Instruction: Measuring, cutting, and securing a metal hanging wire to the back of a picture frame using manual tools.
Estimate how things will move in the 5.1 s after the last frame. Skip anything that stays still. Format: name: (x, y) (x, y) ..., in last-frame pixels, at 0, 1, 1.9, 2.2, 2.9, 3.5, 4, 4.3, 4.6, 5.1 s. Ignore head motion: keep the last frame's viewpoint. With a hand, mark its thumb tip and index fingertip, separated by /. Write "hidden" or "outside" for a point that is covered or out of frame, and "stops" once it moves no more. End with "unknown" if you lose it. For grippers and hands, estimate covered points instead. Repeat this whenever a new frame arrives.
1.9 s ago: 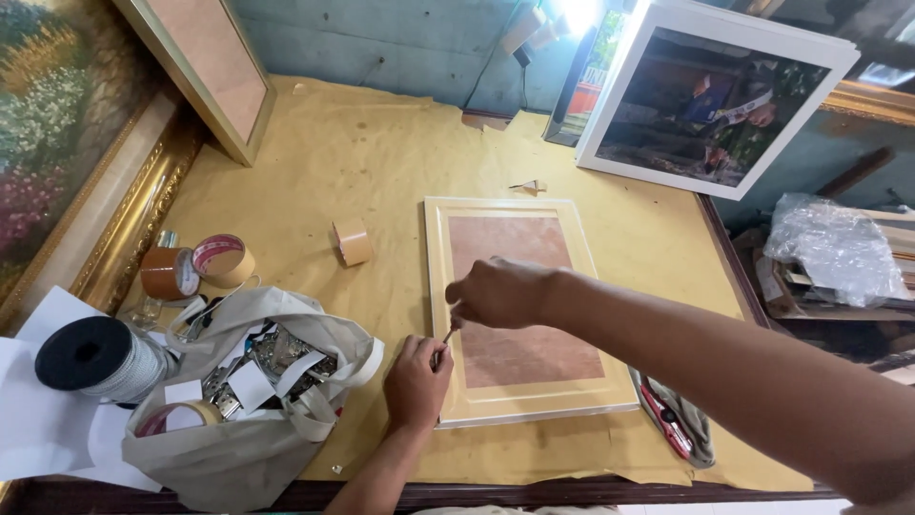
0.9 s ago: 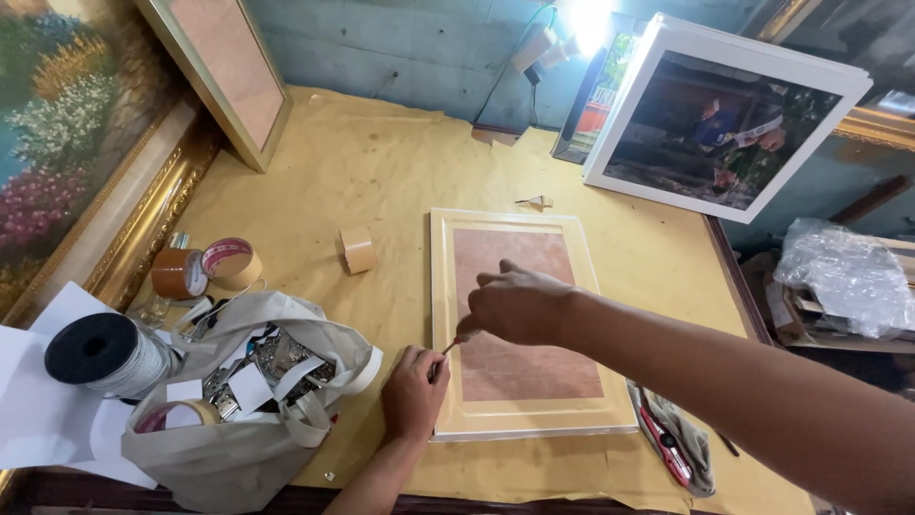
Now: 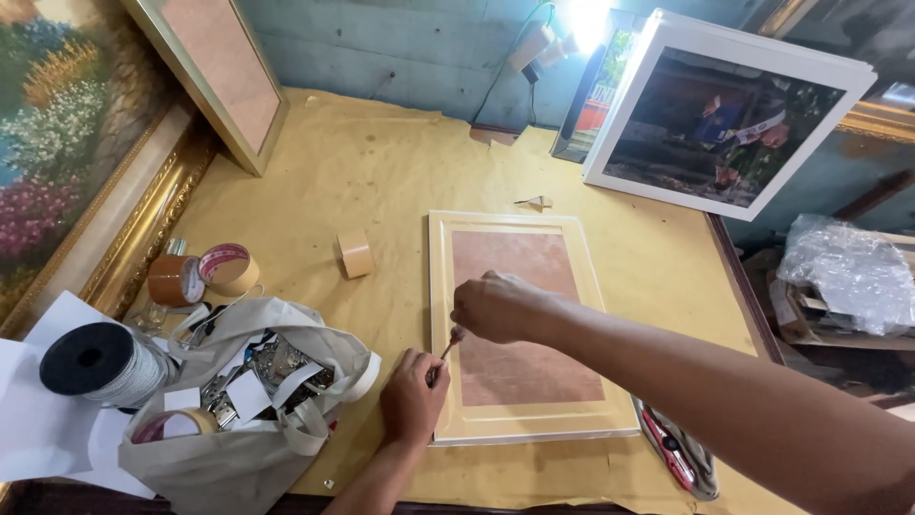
screwdriver with red and clear handle: (457, 333) (459, 341) (441, 351) (457, 338) (607, 351) (675, 349) (658, 345) stops
white picture frame with taped brown backing: (526, 343) (519, 349) (505, 310) (512, 311) (522, 319) (526, 315) (540, 315) (526, 308) stops
left hand: (440, 367)/(439, 373) (437, 371)/(434, 378) (436, 370)/(431, 376) (437, 370)/(432, 374) (443, 369)/(445, 362) (450, 368)/(444, 370) (450, 357)/(446, 356) (400, 368)/(397, 364) (328, 384)/(323, 377) (177, 398)/(139, 383)
right hand: (453, 312)/(473, 324) (474, 323)/(453, 345) (441, 346)/(441, 352) (463, 303)/(464, 329) (640, 365)/(620, 357) (695, 385)/(680, 362) (633, 354)/(621, 340) (545, 370)/(531, 360) (490, 369)/(476, 361) (344, 356)/(329, 352)

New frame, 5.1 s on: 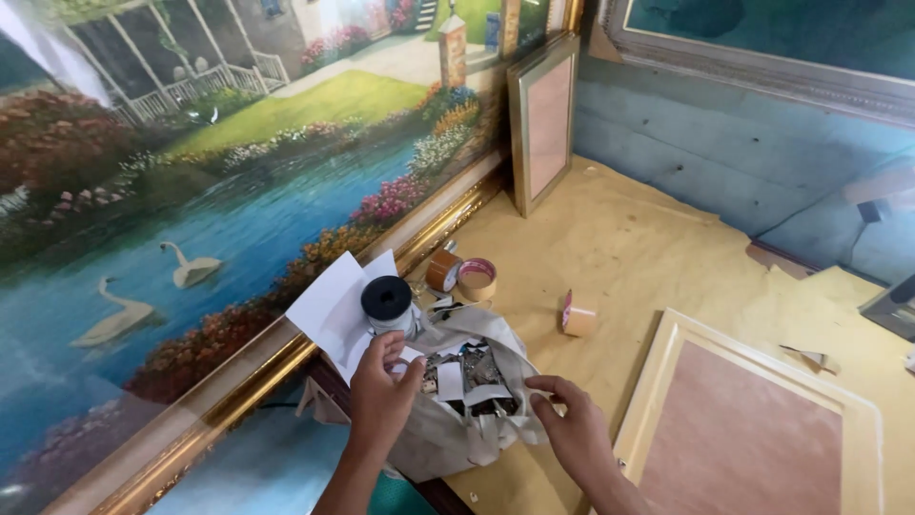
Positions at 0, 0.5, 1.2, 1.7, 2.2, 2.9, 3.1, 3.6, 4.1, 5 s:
black spool of silver wire: (390, 308) (391, 304) (524, 333) (563, 314) (595, 289) (606, 365) (609, 357) stops
length of silver hanging wire: hidden hidden hidden hidden (703, 397) (743, 392) (752, 359) (681, 356) (772, 377) (796, 404)
black-handled scissors: hidden hidden hidden hidden hidden hidden hidden hidden (636, 459) (611, 439)
left hand: (420, 358)/(404, 334) (410, 314)/(378, 289) (526, 354)/(517, 279) (587, 316)/(566, 257) (578, 254)/(568, 242) (610, 395)/(586, 357) (594, 413)/(562, 427) (721, 340)/(645, 351) (736, 392)/(685, 427) (621, 455)/(624, 419)
right hand: (536, 399)/(525, 388) (432, 352)/(423, 341) (549, 350)/(527, 349) (615, 364)/(594, 321) (743, 416)/(745, 464) (789, 402)/(775, 393) (821, 369)/(805, 365) (656, 384)/(672, 352) (860, 323)/(839, 310) (858, 417)/(845, 415)

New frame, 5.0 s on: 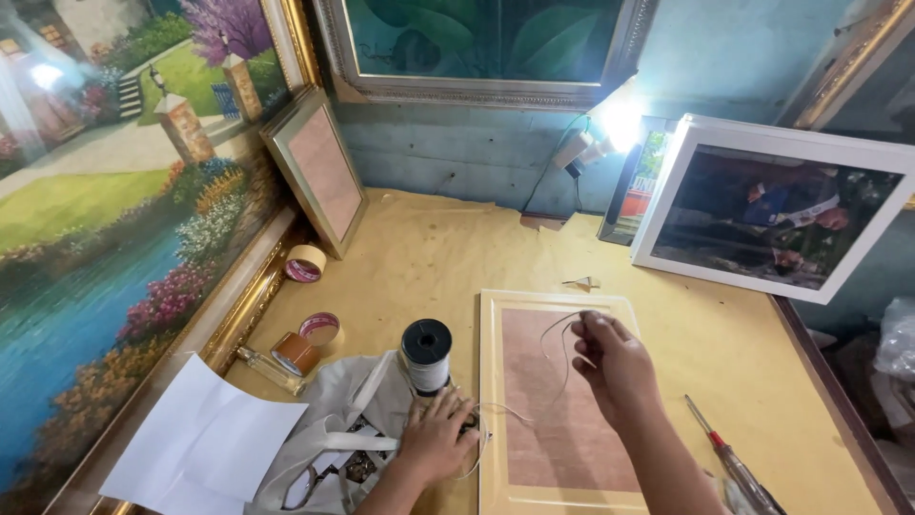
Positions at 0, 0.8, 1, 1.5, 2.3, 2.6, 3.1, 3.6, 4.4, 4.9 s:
length of silver hanging wire: (558, 326) (594, 404) (622, 400) (594, 417) (572, 408) (582, 405) (575, 432) (504, 397) (504, 404) (417, 465)
black-handled scissors: (469, 421) (450, 426) stops
left hand: (480, 429)/(474, 398) (575, 365)/(610, 400) (579, 399)/(569, 405) (579, 407)/(581, 400) (520, 402)/(510, 412) (479, 391)/(468, 403) (486, 418)/(482, 428) (501, 391)/(510, 388) (408, 367)/(408, 364) (371, 380)/(377, 379)
right hand: (589, 317)/(584, 319) (630, 384)/(612, 376) (683, 390)/(666, 380) (615, 426)/(602, 417) (631, 418)/(623, 424) (707, 424)/(697, 423) (674, 415)/(664, 407) (512, 399)/(505, 423) (627, 444)/(625, 453) (473, 427)/(463, 415)

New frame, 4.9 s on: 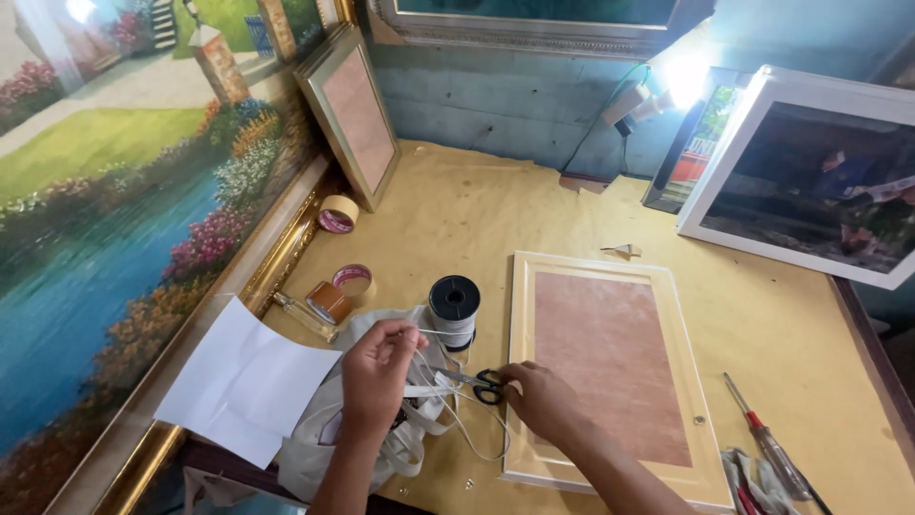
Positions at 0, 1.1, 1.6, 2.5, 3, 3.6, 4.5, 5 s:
length of silver hanging wire: (457, 418) (471, 408) (489, 412) (498, 442) (487, 450) (430, 444) (553, 371) (622, 426)
black-handled scissors: (479, 382) (515, 402) (529, 409) (530, 354) (514, 361) (480, 404) (466, 430) (466, 430)
left hand: (414, 333)/(420, 332) (463, 329)/(469, 320) (485, 329)/(488, 334) (508, 362)/(502, 372) (483, 372)/(483, 382) (374, 349)/(377, 345) (495, 345)/(491, 374) (596, 370)/(598, 385)
right hand: (508, 386)/(497, 374) (514, 425)/(509, 406) (536, 435)/(514, 421) (556, 361)/(522, 369) (541, 372)/(509, 377) (487, 419)/(482, 398) (638, 344)/(639, 341) (659, 379)/(638, 355)

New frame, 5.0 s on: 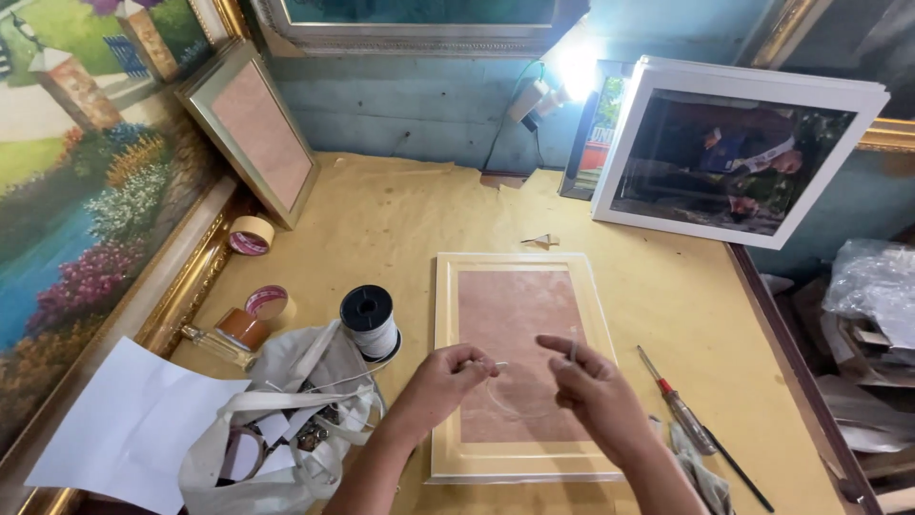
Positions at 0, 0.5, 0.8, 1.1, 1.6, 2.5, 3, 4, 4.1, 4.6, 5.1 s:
length of silver hanging wire: (522, 412) (596, 359) (589, 375) (539, 380) (566, 395) (548, 441) (560, 387) (551, 384) stops
left hand: (493, 361)/(498, 376) (506, 350)/(503, 370) (497, 361)/(497, 374) (506, 391)/(515, 387) (489, 404)/(496, 402) (497, 382)/(505, 379) (441, 399)/(444, 390) stops
right hand: (552, 361)/(535, 341) (687, 362)/(678, 381) (687, 358)/(690, 351) (561, 374)/(543, 358) (494, 401)/(489, 405) (510, 393)/(511, 404) (462, 383)/(470, 393) (442, 400)/(450, 409) stops

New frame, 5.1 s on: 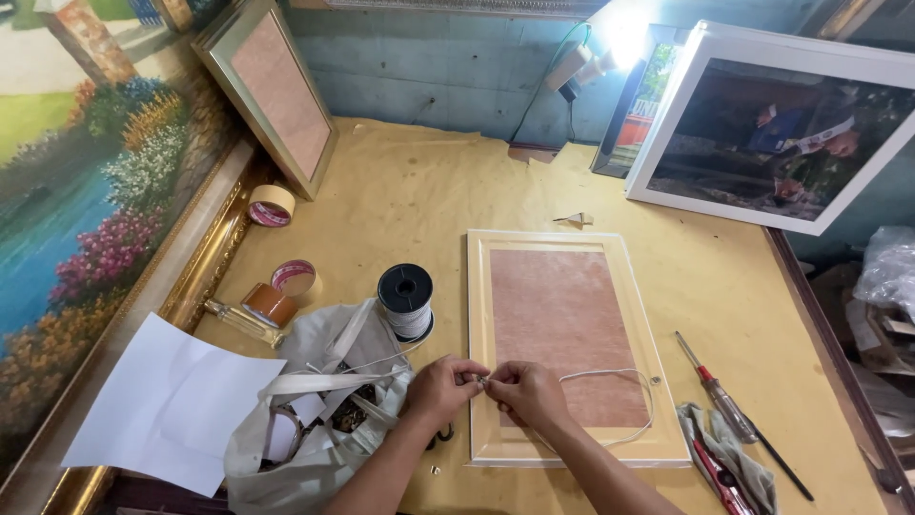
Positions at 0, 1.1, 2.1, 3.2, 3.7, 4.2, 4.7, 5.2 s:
length of silver hanging wire: (603, 372) (603, 372) (603, 371) (604, 372) (602, 371) (607, 371) (610, 371) (504, 387)
left hand: (483, 384)/(486, 373) (481, 381)/(481, 379) (476, 372)/(477, 372) (475, 378)/(470, 373) (476, 379)/(480, 377) (459, 365)/(464, 362) (464, 370)/(481, 353) (462, 355)/(466, 348)
right hand: (489, 386)/(493, 393) (483, 388)/(488, 391) (483, 386)/(490, 392) (486, 385)/(492, 394) (484, 387)/(491, 393) (485, 387)/(494, 392) (485, 388)/(495, 391) (515, 396)/(513, 383)

